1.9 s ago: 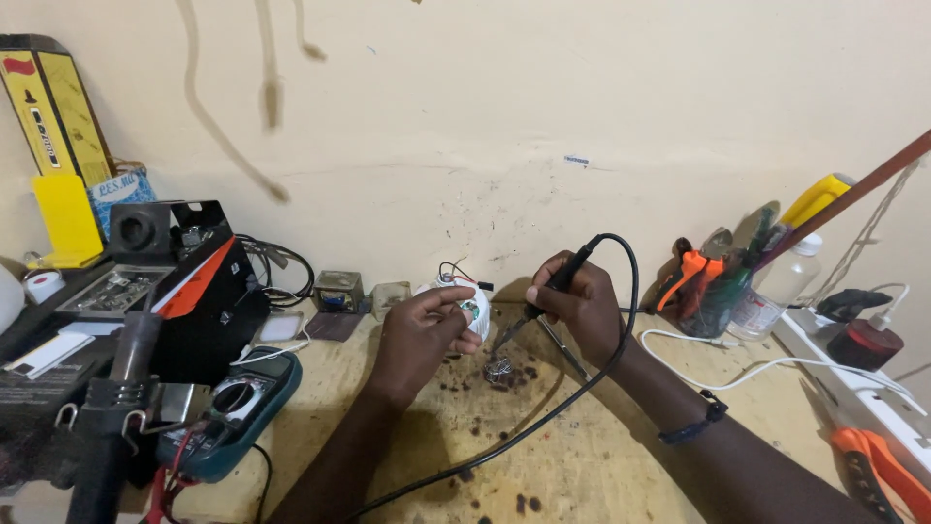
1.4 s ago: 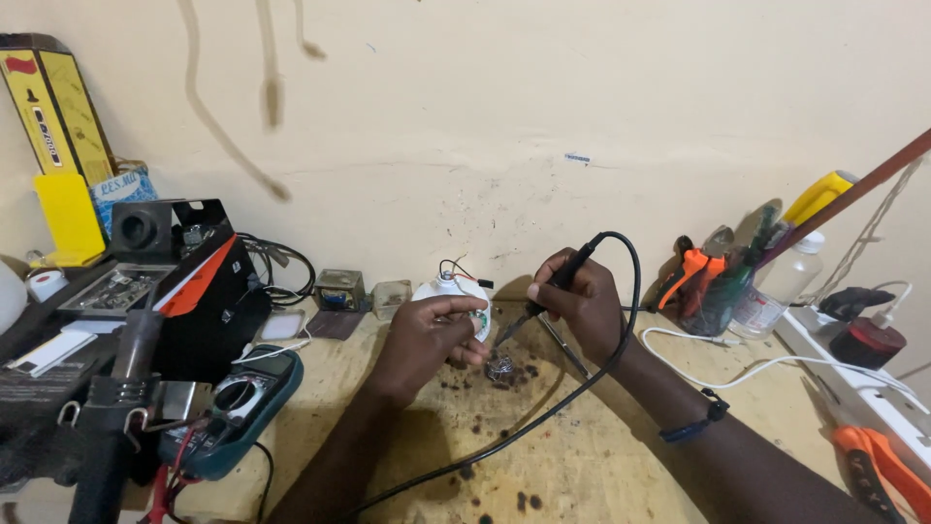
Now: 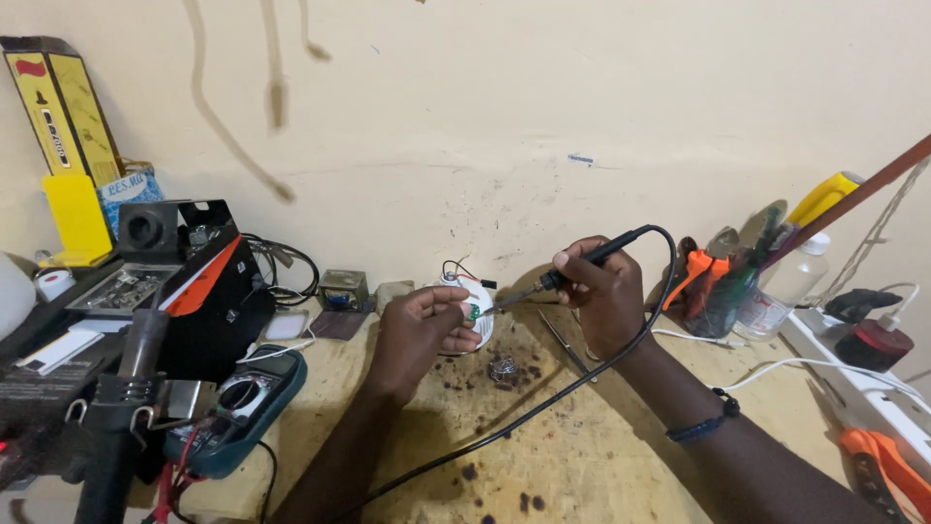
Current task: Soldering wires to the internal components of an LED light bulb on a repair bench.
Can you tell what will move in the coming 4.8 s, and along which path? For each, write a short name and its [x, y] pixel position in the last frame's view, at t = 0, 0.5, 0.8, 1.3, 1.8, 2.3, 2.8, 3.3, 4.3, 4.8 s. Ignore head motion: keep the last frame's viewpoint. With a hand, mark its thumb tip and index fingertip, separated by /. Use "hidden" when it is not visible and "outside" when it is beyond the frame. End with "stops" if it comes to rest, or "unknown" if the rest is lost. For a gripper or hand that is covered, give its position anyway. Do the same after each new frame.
black soldering iron: [570, 271] [567, 270] [563, 269] [555, 278] [575, 278] [570, 280] [571, 280] [573, 277] [547, 281] [547, 281]
small green circuit board: [473, 311] [463, 307] [452, 300] [458, 303] [480, 356] [490, 360] [477, 352] [471, 339] [458, 311] [459, 311]
left hand: [464, 309]/[466, 298] [461, 304]/[458, 296] [448, 296]/[446, 289] [450, 297]/[451, 293] [472, 315]/[475, 314] [481, 355]/[488, 349] [479, 357]/[487, 350] [464, 310]/[468, 300] [453, 307]/[454, 307] [453, 306]/[455, 307]
right hand: [556, 256]/[563, 258] [549, 260]/[560, 261] [541, 263]/[553, 261] [531, 272]/[543, 271] [546, 271]/[558, 274] [541, 279]/[550, 285] [538, 280]/[548, 284] [545, 273]/[556, 277] [519, 281]/[531, 279] [518, 282]/[530, 281]

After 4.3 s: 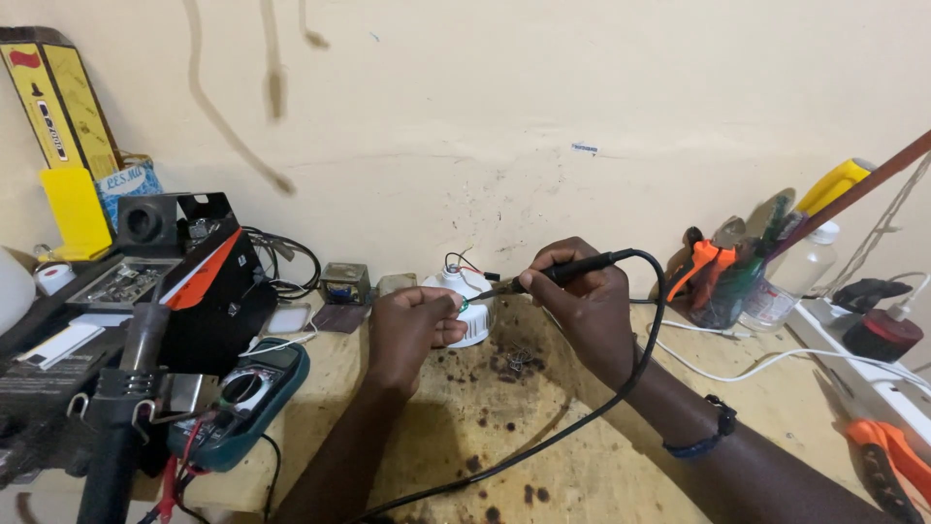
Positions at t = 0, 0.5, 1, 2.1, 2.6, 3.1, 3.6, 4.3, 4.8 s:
right hand: [522, 274]/[535, 272] [521, 275]/[534, 273] [520, 275]/[533, 275] [520, 274]/[533, 275] [535, 289]/[542, 288] [535, 290]/[540, 291] [534, 288]/[540, 289] [555, 256]/[565, 266] [549, 247]/[559, 253]

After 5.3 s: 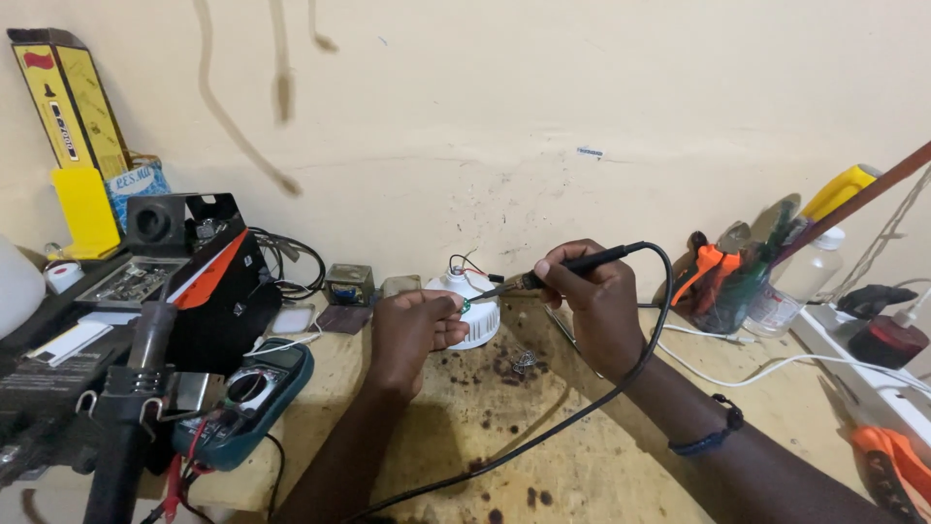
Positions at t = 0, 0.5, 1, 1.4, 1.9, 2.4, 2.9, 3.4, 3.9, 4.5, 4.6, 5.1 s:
black soldering iron: [557, 271] [553, 274] [550, 277] [547, 280] [547, 281] [547, 282] [606, 246] [593, 239] [608, 243] [584, 251] stops
small green circuit board: [464, 306] [464, 305] [464, 305] [463, 305] [464, 305] [465, 301] [515, 277] [513, 270] [511, 264] [500, 272] stops
white LED bulb housing with wires: [468, 309] [468, 309] [468, 309] [468, 309] [468, 309] [468, 309] [468, 309] [468, 310] [416, 305] stops
left hand: [455, 300]/[457, 302] [453, 300]/[454, 302] [453, 299]/[454, 301] [453, 298]/[455, 301] [454, 301]/[457, 301] [458, 294]/[458, 294] [505, 272]/[506, 273] [466, 288]/[473, 291] [503, 260]/[504, 253] [491, 268]/[492, 261] stops
right hand: [536, 265]/[545, 266] [532, 267]/[540, 266] [524, 276]/[532, 276] [523, 278]/[535, 277] [522, 284]/[531, 282] [523, 287]/[534, 282] [583, 243]/[593, 241] [578, 239]/[591, 222] [593, 235]/[605, 229] [568, 247]/[577, 243] [562, 252]/[569, 247] [562, 255]/[567, 252]

